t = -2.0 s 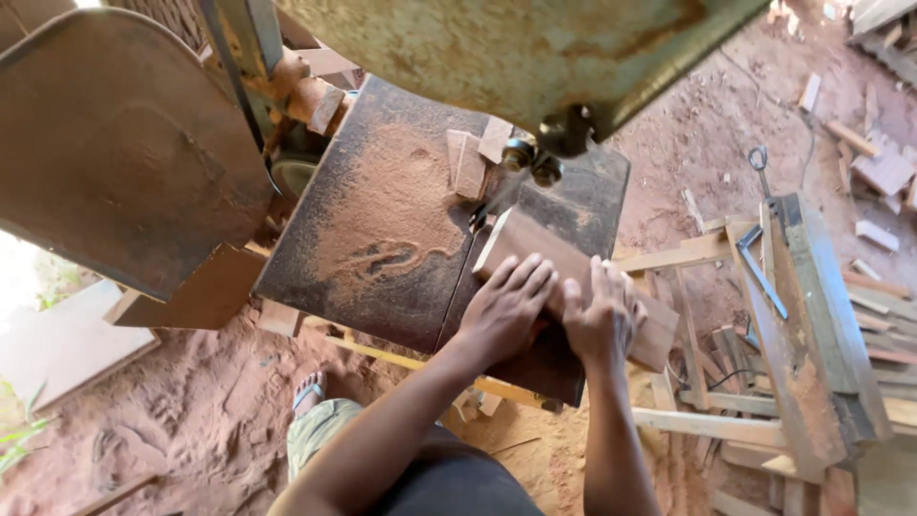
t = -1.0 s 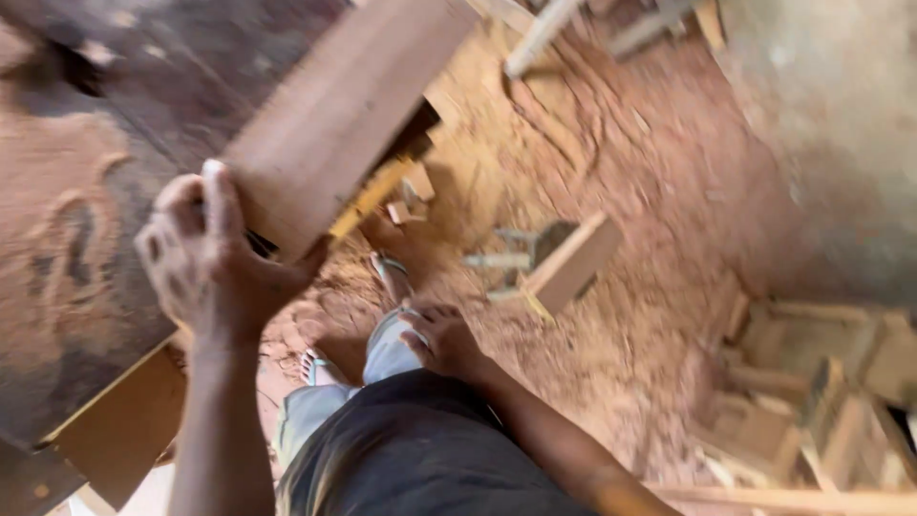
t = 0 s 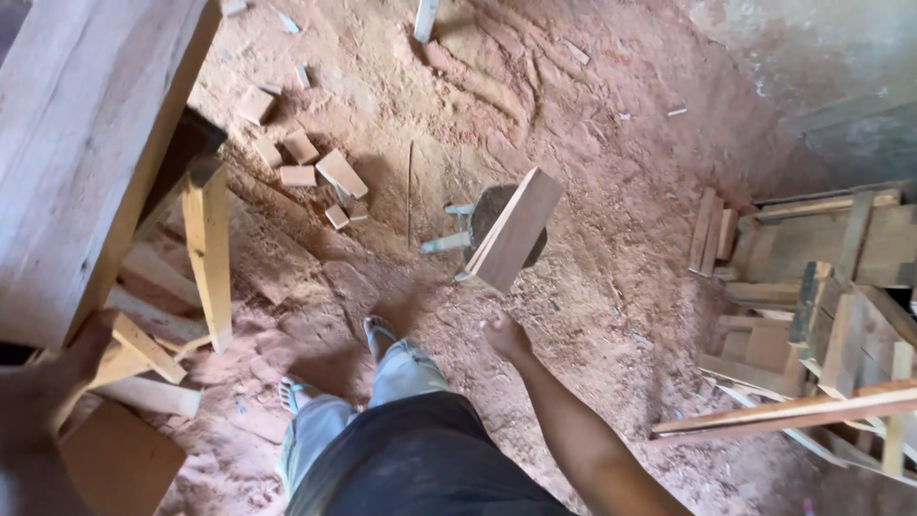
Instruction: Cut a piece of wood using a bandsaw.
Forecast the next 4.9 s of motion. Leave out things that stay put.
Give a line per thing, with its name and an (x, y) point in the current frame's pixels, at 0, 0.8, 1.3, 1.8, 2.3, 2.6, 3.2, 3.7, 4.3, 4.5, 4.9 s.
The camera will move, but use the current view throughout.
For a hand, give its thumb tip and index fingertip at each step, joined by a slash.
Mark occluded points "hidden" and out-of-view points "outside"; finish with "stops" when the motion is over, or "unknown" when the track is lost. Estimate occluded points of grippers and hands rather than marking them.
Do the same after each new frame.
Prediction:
brown wooden plank: (89, 158) outside (185, 197) (290, 241) (405, 215) (419, 231) (458, 305) (545, 313) (535, 283) (534, 286) (539, 255)
reddish-brown wooden plank: (519, 231) (519, 231) (519, 231) (519, 231) (519, 231) (519, 231) (519, 231) (519, 231) (641, 199) (640, 193) (566, 227)
light-edged wooden plank: (497, 229) (497, 229) (497, 229) (497, 229) hidden hidden hidden hidden (508, 216) (505, 217) (468, 254)
left hand: (101, 320)/(81, 314) (150, 328)/outside (198, 343)/(189, 301) (320, 320)/(309, 313) (401, 306)/(381, 294) (411, 309)/(397, 300) (372, 321)/(369, 305) (354, 338)/(344, 325) (488, 285)/(451, 261) (496, 276)/(467, 262) (463, 319)/(446, 306)
right hand: (485, 323)/(498, 309) (255, 285)/(239, 262) (268, 301)/(256, 263) (364, 378)/(363, 338) (444, 328)/(433, 318) (454, 332)/(440, 319) (465, 351)/(455, 355) (535, 337)/(532, 358) (522, 317)/(521, 322) (526, 318)/(525, 318) (531, 293)/(529, 285)

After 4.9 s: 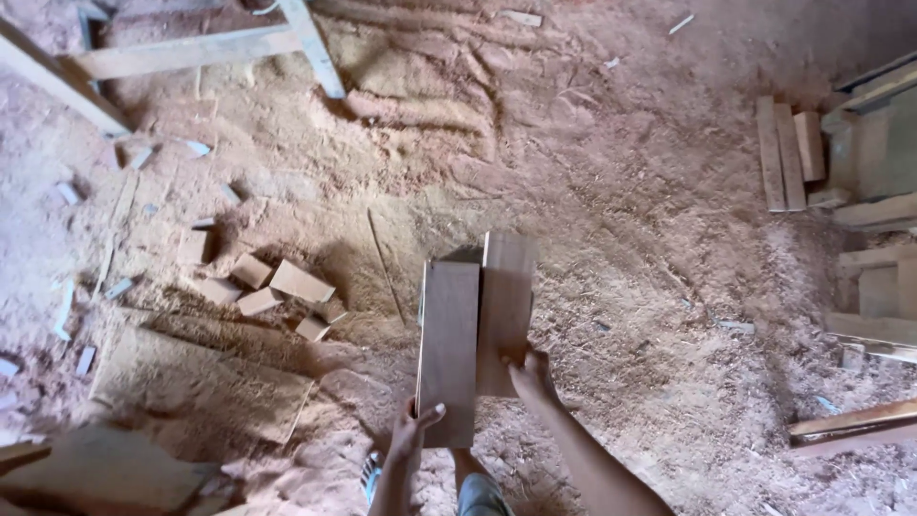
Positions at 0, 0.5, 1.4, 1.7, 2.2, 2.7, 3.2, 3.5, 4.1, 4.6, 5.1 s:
brown wooden plank: (506, 312) (501, 330) (387, 337) (387, 337) hidden hidden hidden hidden hidden hidden hidden
reddish-brown wooden plank: (450, 354) (444, 351) outside hidden hidden hidden hidden hidden hidden hidden hidden
light-edged wooden plank: (424, 344) (424, 340) (364, 300) (364, 300) hidden hidden hidden hidden hidden hidden hidden
right hand: (506, 359)/(503, 349) (496, 388)/(521, 349) (311, 495)/(304, 411) outside outside outside outside outside outside outside outside

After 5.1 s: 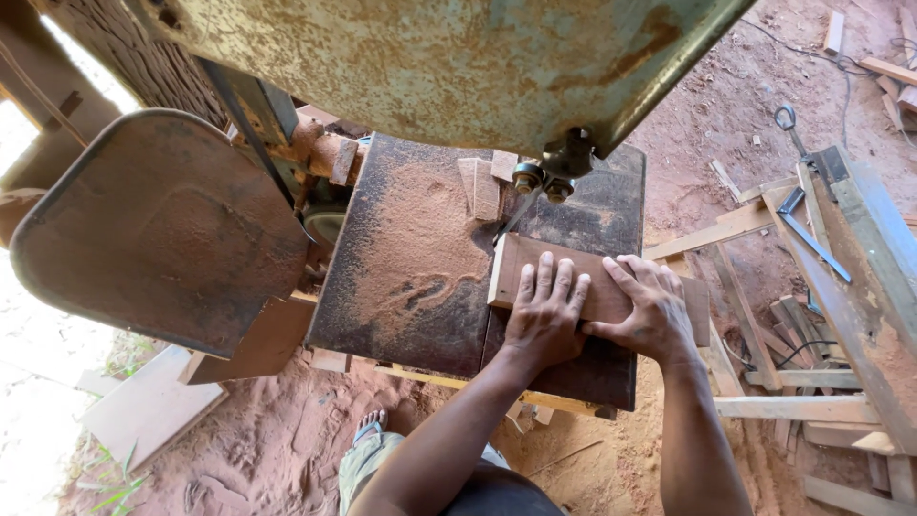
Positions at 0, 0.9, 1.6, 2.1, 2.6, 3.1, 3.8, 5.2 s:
left hand: (588, 321)/(583, 276) (596, 315)/(584, 270) (593, 311)/(582, 266) (578, 315)/(581, 267) (586, 314)/(579, 266) (578, 312)/(578, 264) (574, 310)/(576, 259) (580, 305)/(577, 255)

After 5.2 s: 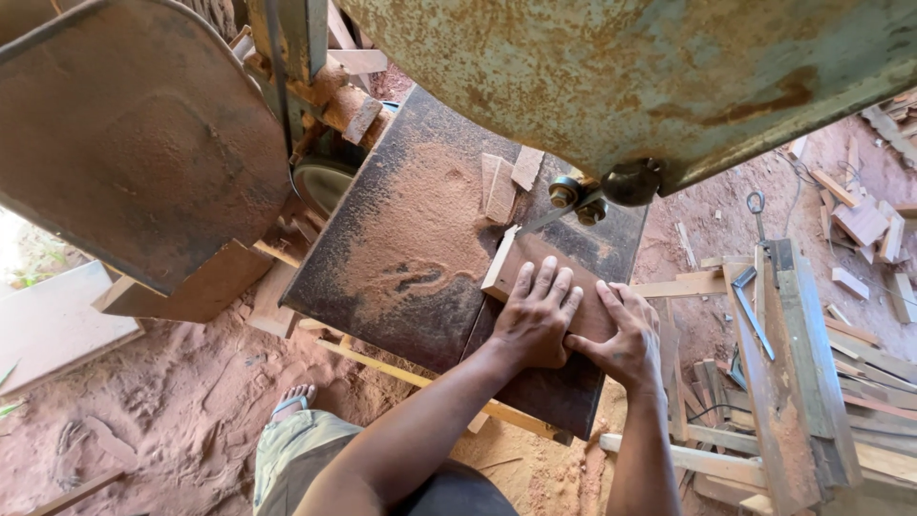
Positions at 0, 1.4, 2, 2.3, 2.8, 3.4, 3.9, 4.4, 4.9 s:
left hand: (563, 333)/(575, 285) (564, 331)/(577, 282) (572, 326)/(577, 279) stops

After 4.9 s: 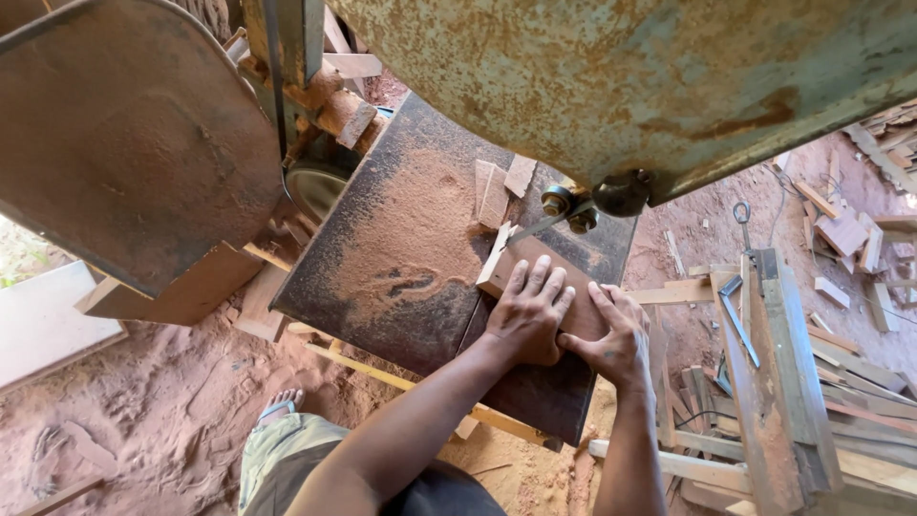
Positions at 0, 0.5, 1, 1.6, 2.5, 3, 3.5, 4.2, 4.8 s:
left hand: (563, 332)/(567, 286) (557, 329)/(568, 284) (560, 326)/(569, 281) (572, 333)/(572, 281) (559, 318)/(569, 276) (553, 319)/(570, 276) (550, 321)/(568, 276) (552, 319)/(569, 274) (554, 315)/(571, 273)
right hand: (556, 342)/(588, 287) (557, 339)/(589, 285) (558, 337)/(590, 282) (560, 333)/(591, 277) (568, 309)/(583, 264) (555, 313)/(580, 257) stops

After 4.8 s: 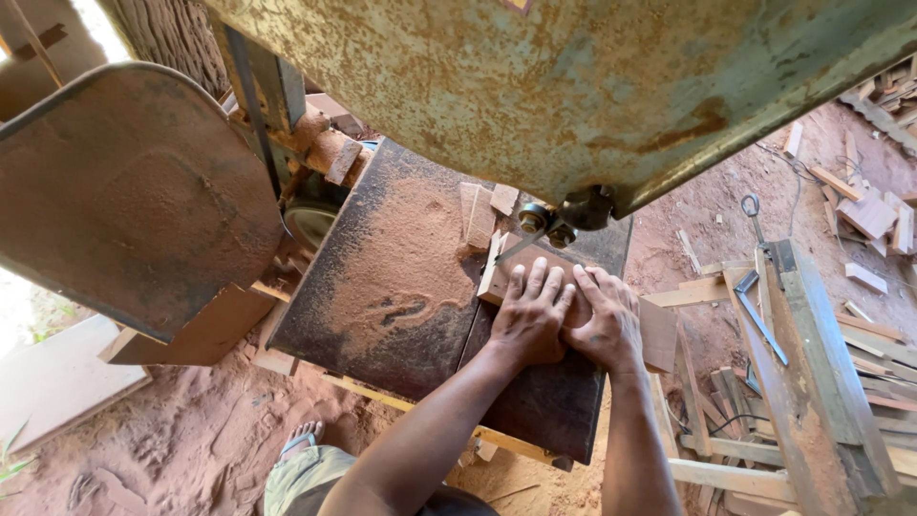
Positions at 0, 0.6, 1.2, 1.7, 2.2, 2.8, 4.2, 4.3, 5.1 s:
left hand: (557, 331)/(568, 288) (557, 331)/(568, 287) (558, 328)/(569, 285) (558, 327)/(569, 282) (559, 323)/(568, 280) (558, 321)/(566, 278) (559, 315)/(567, 273) stops
right hand: (560, 325)/(577, 268) (563, 322)/(577, 268) (563, 319)/(577, 267) (562, 319)/(577, 265) (561, 317)/(575, 262) (560, 316)/(575, 261) (562, 310)/(574, 256) stops

